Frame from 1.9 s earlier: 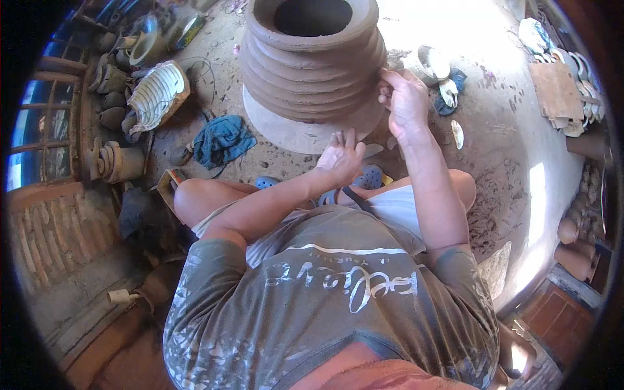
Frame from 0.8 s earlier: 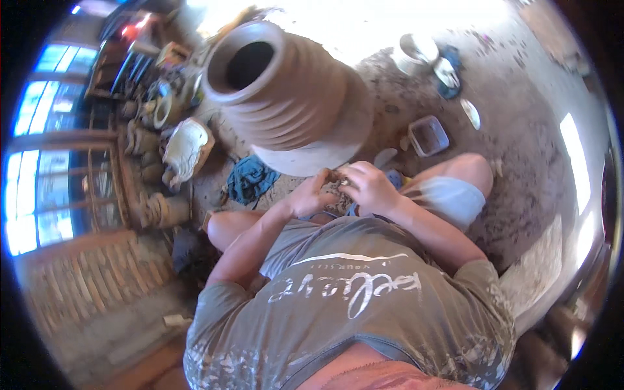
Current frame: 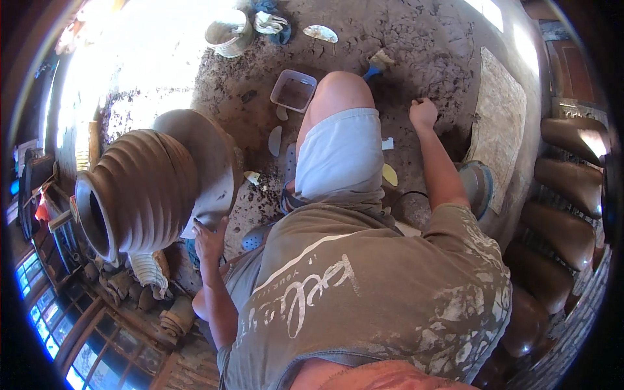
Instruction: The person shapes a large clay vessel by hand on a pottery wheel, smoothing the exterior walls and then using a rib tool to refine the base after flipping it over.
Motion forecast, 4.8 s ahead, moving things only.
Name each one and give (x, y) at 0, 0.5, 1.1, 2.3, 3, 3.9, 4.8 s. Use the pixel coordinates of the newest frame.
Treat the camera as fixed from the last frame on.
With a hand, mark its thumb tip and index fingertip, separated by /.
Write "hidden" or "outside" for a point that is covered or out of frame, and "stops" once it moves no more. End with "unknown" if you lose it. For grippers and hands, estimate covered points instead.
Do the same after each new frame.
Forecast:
large ribbed clay vessel: (138, 194) (136, 198) (144, 186) (146, 184) (143, 173) (138, 189) (138, 189)
round pottery wheel head: (193, 174) (192, 172) (199, 162) (192, 170) (186, 182) (179, 193) (179, 193)
left hand: (226, 219)/(192, 222) (225, 230)/(185, 221) (223, 225)/(205, 220) (235, 208)/(197, 210) (255, 195)/(214, 193) (228, 205)/(255, 202) (235, 197)/(258, 191)
right hand: (412, 99)/(418, 102) (410, 99)/(412, 98) (448, 92)/(455, 94) (446, 84)/(448, 86) (378, 50)/(377, 49) (255, 217)/(246, 204) (252, 201)/(245, 199)

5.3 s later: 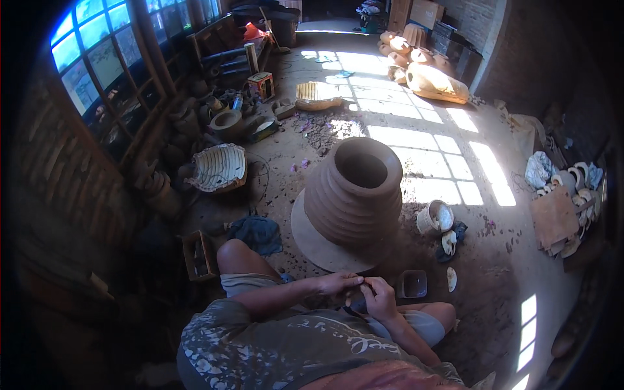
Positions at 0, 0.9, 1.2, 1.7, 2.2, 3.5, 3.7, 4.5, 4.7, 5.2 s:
large ribbed clay vessel: (354, 192) (359, 191) (354, 189) (340, 187) (352, 190) (358, 190) (357, 190) (353, 191) stops
small brown scraping tool: (362, 282) (369, 279) (363, 285) (376, 283) (381, 261) (351, 207) (352, 207) (398, 200) (401, 189) (398, 195)
left hand: (363, 278)/(362, 292) (332, 273)/(321, 262) (311, 266)/(302, 240) (292, 248)/(293, 228) (315, 265)/(306, 245) (313, 266)/(311, 245) (299, 253)/(301, 232) (301, 262)/(300, 241) (314, 281)/(309, 264) (318, 273)/(315, 255)
right hand: (362, 287)/(363, 280) (367, 281)/(368, 275) (361, 288)/(361, 284) (375, 288)/(376, 283) (382, 265)/(384, 262) (355, 212)/(355, 213) (356, 210)/(354, 208) (397, 200)/(397, 199) (402, 189)/(397, 187) (400, 191)/(398, 194)

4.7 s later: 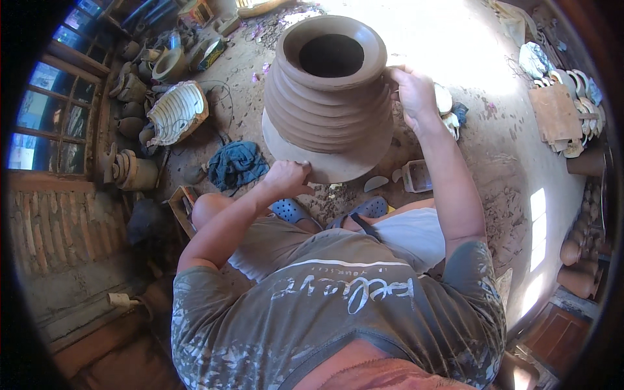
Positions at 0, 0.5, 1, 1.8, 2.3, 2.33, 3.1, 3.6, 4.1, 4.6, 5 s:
small brown scraping tool: (388, 71) (386, 79) (375, 96) (346, 189) (360, 191) (364, 187) (351, 154) (315, 113) (323, 116) (352, 116) (387, 104)
left hand: (311, 197)/(300, 179) (314, 186)/(305, 166) (351, 183)/(342, 171) (347, 179)/(349, 198) (345, 178)/(339, 183) (340, 176)/(333, 179) (341, 195)/(321, 170) (346, 188)/(328, 174) (302, 178)/(290, 157) (274, 159)/(270, 134) (278, 166)/(272, 142)
right hand: (389, 70)/(382, 70) (388, 74)/(385, 77) (372, 92)/(374, 98) (349, 198)/(351, 190) (363, 191)/(363, 188) (366, 190)/(366, 187) (356, 156)/(360, 152) (322, 117)/(322, 117) (328, 119)/(328, 117) (359, 117)/(357, 117) (385, 104)/(385, 101)

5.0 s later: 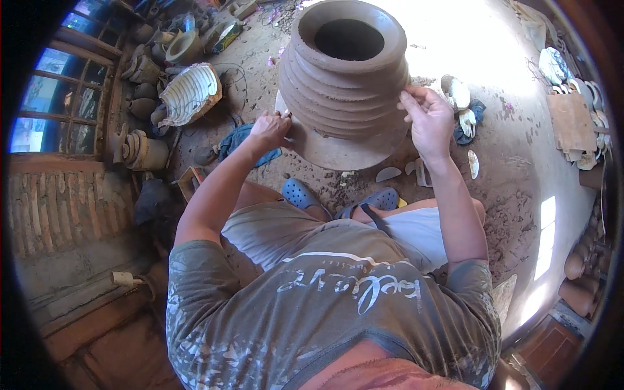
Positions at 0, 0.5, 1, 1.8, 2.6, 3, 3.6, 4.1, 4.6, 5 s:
small brown scraping tool: (404, 93) (403, 80) (400, 87) (378, 163) (372, 189) (386, 150) (341, 113) (333, 109) (344, 111) (392, 107)
left hand: (290, 150)/(285, 126) (345, 187)/(335, 171) (383, 198)/(379, 181) (364, 159)/(370, 168) (357, 166)/(360, 180) (351, 174)/(337, 152) (360, 175)/(344, 150) (343, 173)/(332, 150) (300, 157)/(298, 135) (292, 153)/(289, 130)
right hand: (402, 93)/(402, 90) (403, 75)/(401, 83) (399, 85)/(399, 91) (381, 171)/(385, 157) (376, 189)/(378, 181) (385, 156)/(386, 145) (345, 120)/(344, 117) (342, 116)/(341, 113) (355, 117)/(350, 115) (396, 108)/(397, 107)

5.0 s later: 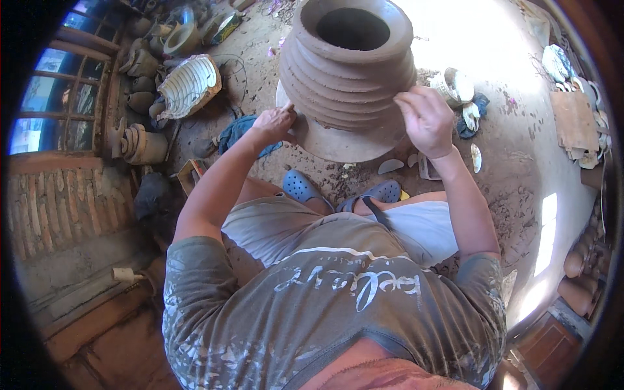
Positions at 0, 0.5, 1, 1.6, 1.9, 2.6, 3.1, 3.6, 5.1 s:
small brown scraping tool: (397, 98) (408, 75) (405, 82) (340, 147) (349, 164) (368, 180) (372, 179) (408, 144) (425, 163)
left hand: (293, 144)/(290, 121) (317, 159)/(307, 140) (333, 166)/(321, 143) (343, 159)/(330, 148) (346, 155)/(345, 163) (370, 173)/(367, 197) (372, 177)/(366, 188) (350, 160)/(330, 146) (174, 102)/(140, 82)
right hand: (401, 99)/(402, 98) (409, 73)/(407, 79) (405, 79)/(405, 86) (341, 149)/(349, 146) (354, 171)/(359, 158) (366, 196)/(368, 186) (372, 183)/(372, 175) (405, 155)/(406, 139) (421, 171)/(424, 154)

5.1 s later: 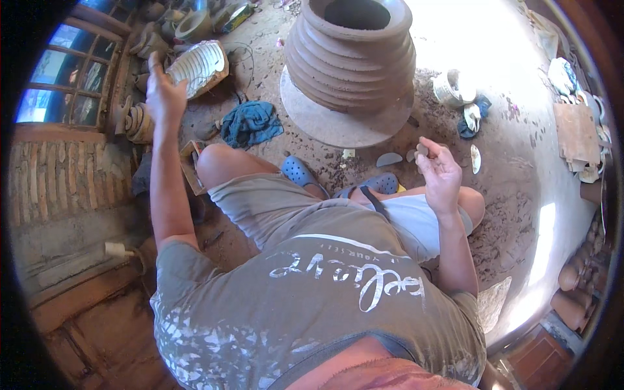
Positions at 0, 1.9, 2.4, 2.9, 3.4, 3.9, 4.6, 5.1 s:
small brown scraping tool: (422, 149) (371, 170) (414, 214) (432, 206) (429, 170) (382, 164) (395, 148) (378, 128)
left hand: (184, 77)/(154, 54) (372, 153)/(386, 174) (352, 157)/(340, 152) (310, 156)/(314, 158) (184, 100)/(179, 104) (386, 159)/(375, 160) (314, 134)/(306, 121) (343, 147)/(330, 127)
right hand: (418, 156)/(422, 140) (370, 179)/(368, 166) (416, 208)/(412, 210) (435, 202)/(430, 199) (430, 173)/(427, 162) (379, 168)/(380, 154) (396, 152)/(394, 142) (380, 132)/(382, 127)

